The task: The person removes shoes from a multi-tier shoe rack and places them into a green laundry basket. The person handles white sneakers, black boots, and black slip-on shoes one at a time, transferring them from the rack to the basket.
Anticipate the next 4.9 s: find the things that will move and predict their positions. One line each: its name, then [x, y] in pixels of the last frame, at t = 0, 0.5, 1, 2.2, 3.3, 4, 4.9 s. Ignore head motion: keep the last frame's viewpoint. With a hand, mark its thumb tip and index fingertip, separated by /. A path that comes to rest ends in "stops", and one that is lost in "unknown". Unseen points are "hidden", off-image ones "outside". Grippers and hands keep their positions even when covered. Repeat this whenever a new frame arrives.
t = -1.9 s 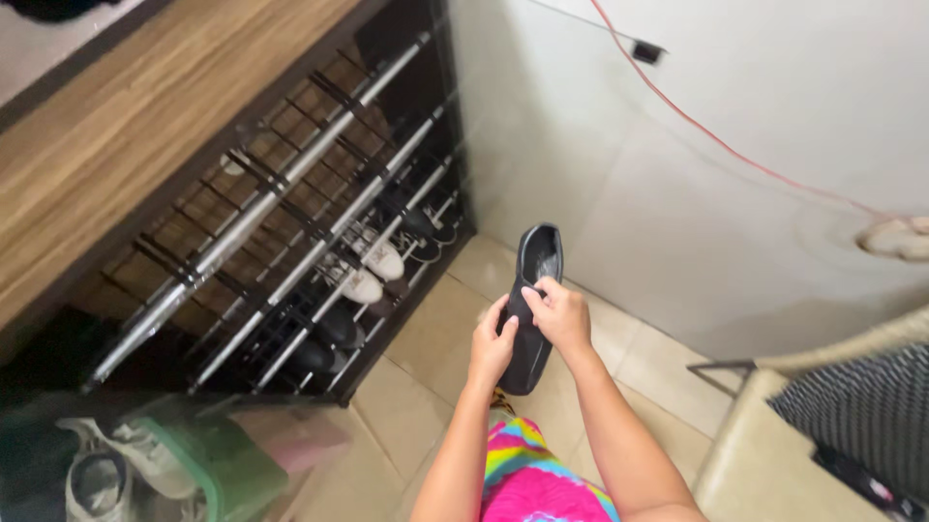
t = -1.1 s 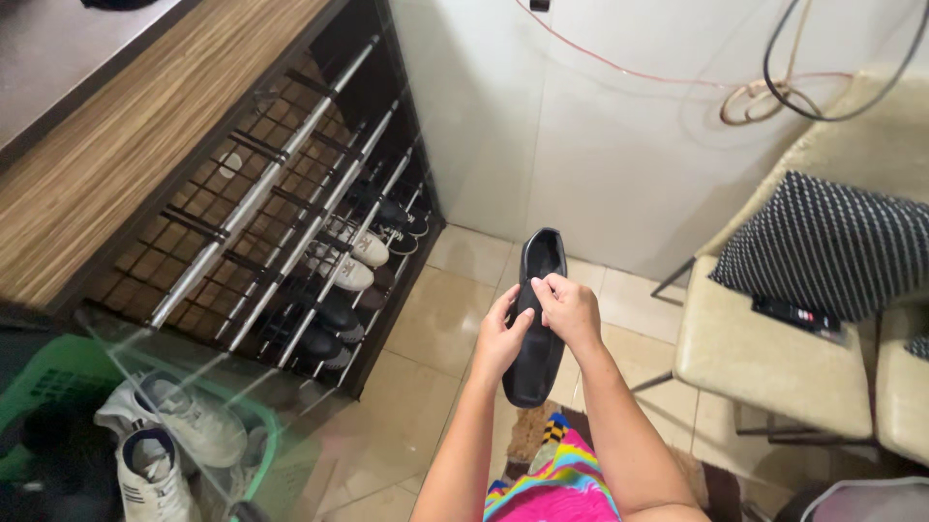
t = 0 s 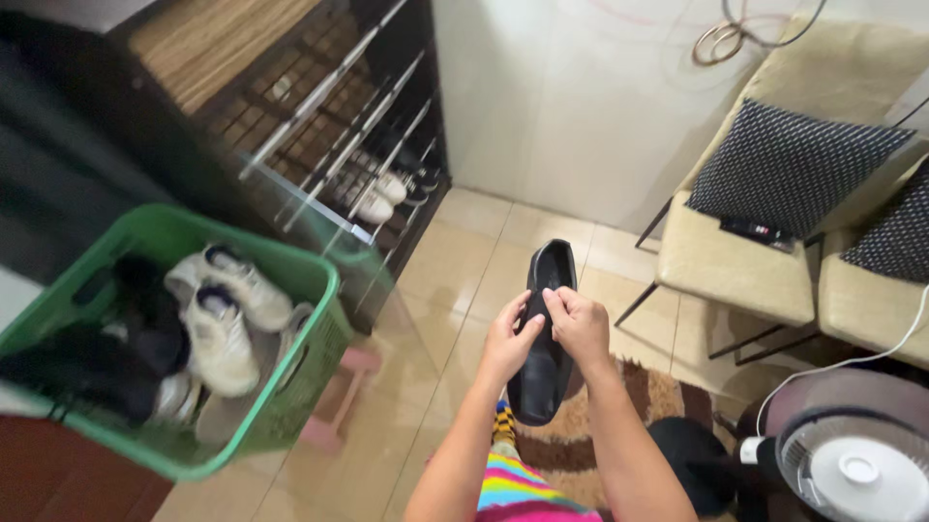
black leather slip-on shoe: [543, 334] [451, 404] [324, 460] [318, 355] [309, 343] stops
left hand: [542, 318]/[528, 290] [416, 412]/[399, 373] [236, 497]/[223, 454] [249, 348]/[250, 333] [253, 440]/[258, 418] [429, 448]/[430, 421] [489, 289]/[490, 276]
right hand: [547, 289]/[548, 312] [403, 396]/[416, 413] [202, 485]/[218, 501] [234, 326]/[244, 331] [268, 421]/[276, 423] [475, 424]/[471, 424] [512, 269]/[512, 273]

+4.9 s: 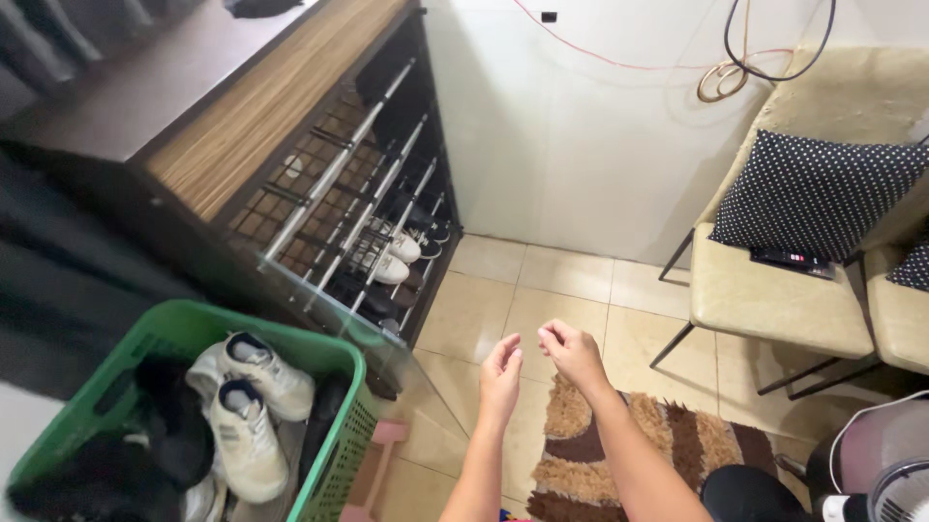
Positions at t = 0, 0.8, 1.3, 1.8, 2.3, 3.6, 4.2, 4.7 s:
black leather slip-on shoe: [414, 218] [414, 218] [414, 218] [414, 218] [414, 218] [467, 206] [488, 162] [533, 153]
left hand: [519, 352]/[518, 336] [531, 222]/[527, 215] [488, 201]/[484, 197] [460, 196]/[456, 194] [445, 201]/[436, 197] [461, 229]/[448, 213] [485, 184]/[472, 178] [526, 177]/[509, 172]
right hand: [542, 332]/[542, 335] [549, 195]/[546, 199] [497, 165]/[493, 165] [468, 172]/[464, 171] [456, 214]/[449, 209] [467, 213]/[465, 207] [488, 164]/[492, 161] [529, 145]/[532, 151]

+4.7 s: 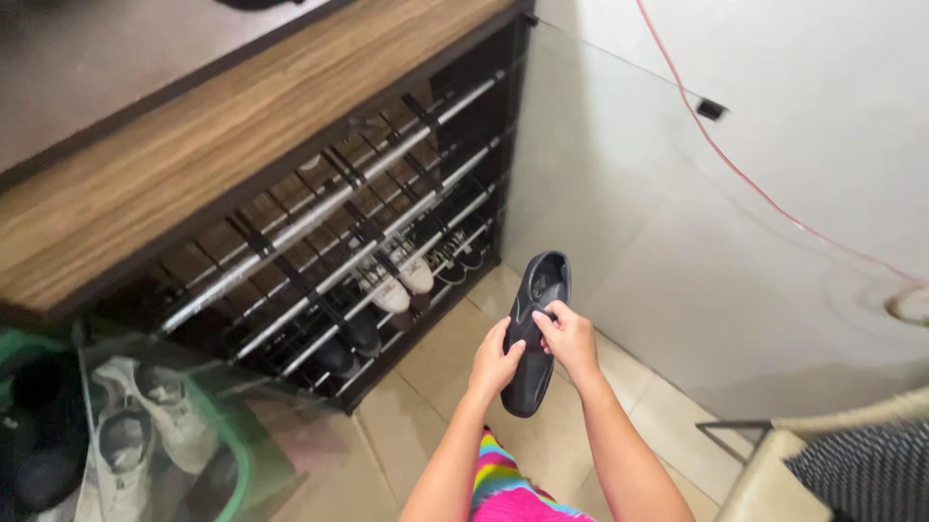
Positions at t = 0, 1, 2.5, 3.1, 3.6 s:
black leather slip-on shoe: [534, 334] outside outside outside outside
left hand: [522, 344]/[506, 318] outside outside outside outside
right hand: [537, 313]/[539, 319] outside outside outside outside

